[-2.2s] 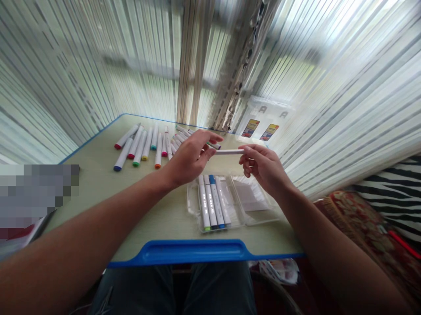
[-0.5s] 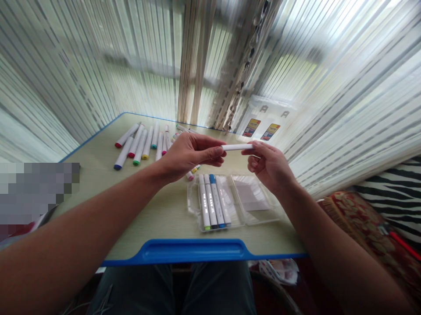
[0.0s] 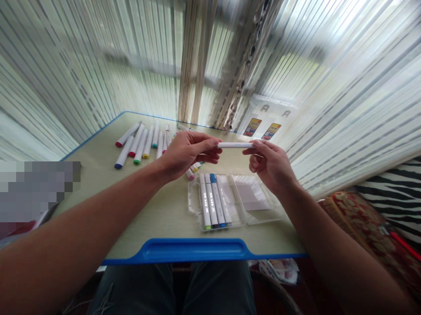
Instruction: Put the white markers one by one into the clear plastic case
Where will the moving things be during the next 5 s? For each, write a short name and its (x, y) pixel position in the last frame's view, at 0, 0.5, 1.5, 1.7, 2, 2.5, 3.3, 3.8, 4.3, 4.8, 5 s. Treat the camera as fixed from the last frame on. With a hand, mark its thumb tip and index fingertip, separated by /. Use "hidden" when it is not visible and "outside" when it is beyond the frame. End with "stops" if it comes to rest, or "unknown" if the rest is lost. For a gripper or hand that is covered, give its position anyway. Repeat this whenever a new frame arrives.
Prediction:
white marker with green ends: (236, 145) (234, 147) (234, 148) (232, 150) (230, 152) (230, 153) (234, 160) (230, 153) (232, 145) (235, 142) (235, 143)
left hand: (222, 144)/(223, 145) (223, 149)/(222, 147) (225, 151)/(223, 150) (224, 153)/(223, 151) (225, 154)/(223, 154) (224, 159)/(224, 153) (232, 164)/(231, 162) (221, 150)/(224, 150) (210, 138)/(219, 141) (216, 140)/(226, 138) (220, 144)/(228, 141)
right hand: (252, 141)/(251, 145) (252, 142)/(253, 147) (249, 144)/(251, 151) (247, 146)/(249, 152) (245, 147)/(247, 152) (240, 152)/(243, 154) (229, 164)/(238, 165) (237, 156)/(234, 153) (251, 146)/(237, 142) (255, 140)/(247, 142) (253, 141)/(249, 144)

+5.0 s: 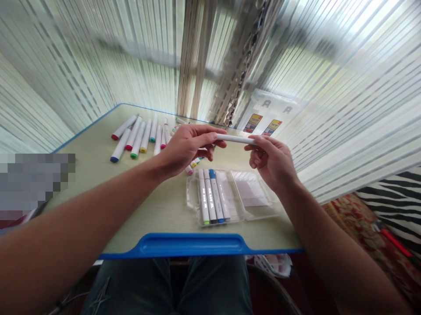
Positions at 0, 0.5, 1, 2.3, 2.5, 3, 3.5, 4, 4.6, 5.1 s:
white marker with green ends: (236, 138) (234, 152) (236, 157) (233, 146) (231, 150) (233, 156) (231, 144) (233, 144) (231, 155) (230, 143)
left hand: (220, 138)/(228, 136) (229, 154)/(225, 155) (232, 159)/(231, 158) (224, 147)/(225, 149) (228, 153)/(222, 154) (235, 161)/(220, 161) (219, 143)/(226, 141) (219, 144)/(225, 143) (235, 159)/(223, 156) (217, 138)/(225, 141)
right hand: (254, 136)/(250, 140) (235, 154)/(236, 152) (229, 160)/(239, 160) (245, 141)/(241, 145) (241, 146)/(239, 148) (232, 159)/(239, 158) (245, 142)/(244, 146) (247, 140)/(242, 142) (230, 159)/(240, 159) (244, 142)/(242, 145)

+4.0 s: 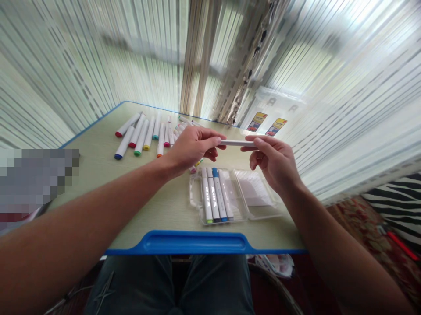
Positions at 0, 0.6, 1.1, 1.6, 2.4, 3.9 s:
white marker with green ends: (237, 143) (235, 153) (234, 141) (237, 138) (239, 142) (236, 137)
left hand: (223, 143)/(229, 142) (239, 157)/(227, 154) (221, 136)/(229, 139) (219, 138)/(231, 136) (227, 143)/(233, 141) (217, 134)/(225, 135)
right hand: (252, 138)/(246, 140) (234, 158)/(244, 158) (248, 140)/(246, 144) (256, 136)/(249, 138) (253, 137)/(249, 140) (258, 134)/(247, 136)

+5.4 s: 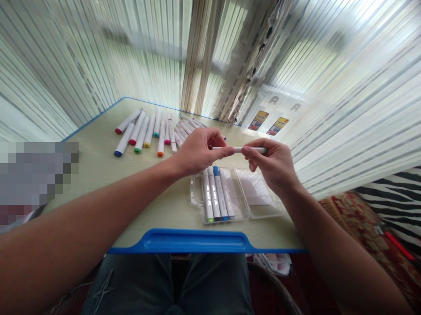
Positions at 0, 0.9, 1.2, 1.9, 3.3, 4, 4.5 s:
white marker with green ends: (239, 150) (247, 135) (247, 137) (240, 146) (240, 139) (238, 148) (237, 155)
left hand: (238, 153)/(224, 152) (225, 133)/(235, 133) (227, 136)/(235, 135) (233, 146)/(228, 146) (219, 134)/(230, 136) (234, 149)/(228, 150) (242, 160)/(225, 157)
right hand: (241, 152)/(244, 151) (271, 125)/(256, 132) (272, 126)/(256, 136) (245, 146)/(248, 148) (261, 133)/(250, 137) (247, 144)/(245, 146) (237, 159)/(244, 157)

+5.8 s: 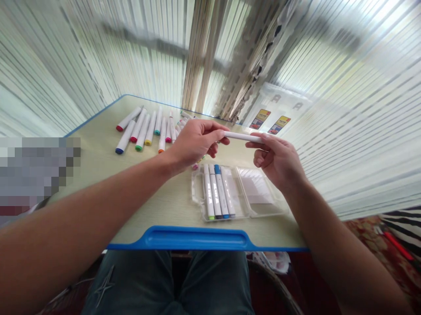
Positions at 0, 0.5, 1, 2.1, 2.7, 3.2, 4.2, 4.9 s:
white marker with green ends: (241, 136) (239, 142) (239, 151) (242, 136) (239, 149) (240, 153) (244, 134) (241, 141)
left hand: (227, 134)/(231, 134) (231, 139)/(227, 140) (243, 155)/(223, 153) (222, 132)/(230, 134) (236, 150)/(225, 150) (241, 156)/(226, 155) (225, 134)/(230, 130) (232, 142)/(226, 140)
right hand: (259, 134)/(253, 137) (251, 139)/(247, 142) (239, 154)/(241, 152) (262, 131)/(251, 134) (245, 147)/(242, 147) (239, 154)/(242, 154) (266, 129)/(258, 134) (250, 140)/(251, 144)

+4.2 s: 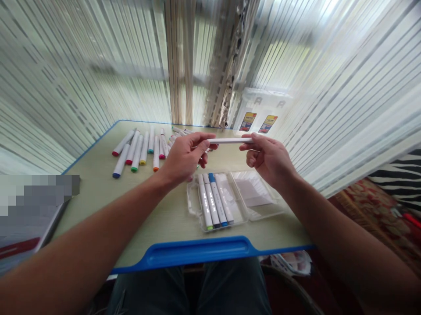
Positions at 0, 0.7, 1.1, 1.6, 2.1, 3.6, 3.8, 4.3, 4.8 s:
white marker with green ends: (230, 141) (228, 148) (228, 158) (229, 151) (230, 142) (226, 157) (227, 155) (215, 149) (228, 154)
left hand: (212, 144)/(217, 139) (220, 150)/(214, 149) (230, 162)/(212, 160) (224, 151)/(216, 155) (211, 143)/(219, 142) (231, 159)/(212, 161) (229, 155)/(212, 157) (207, 134)/(206, 136) (236, 161)/(240, 157)
right hand: (250, 133)/(244, 138) (235, 147)/(238, 149) (226, 161)/(238, 160) (236, 146)/(238, 152) (248, 133)/(241, 140) (225, 162)/(235, 161) (228, 157)/(234, 158) (224, 167)/(219, 159) (222, 171)/(226, 172)

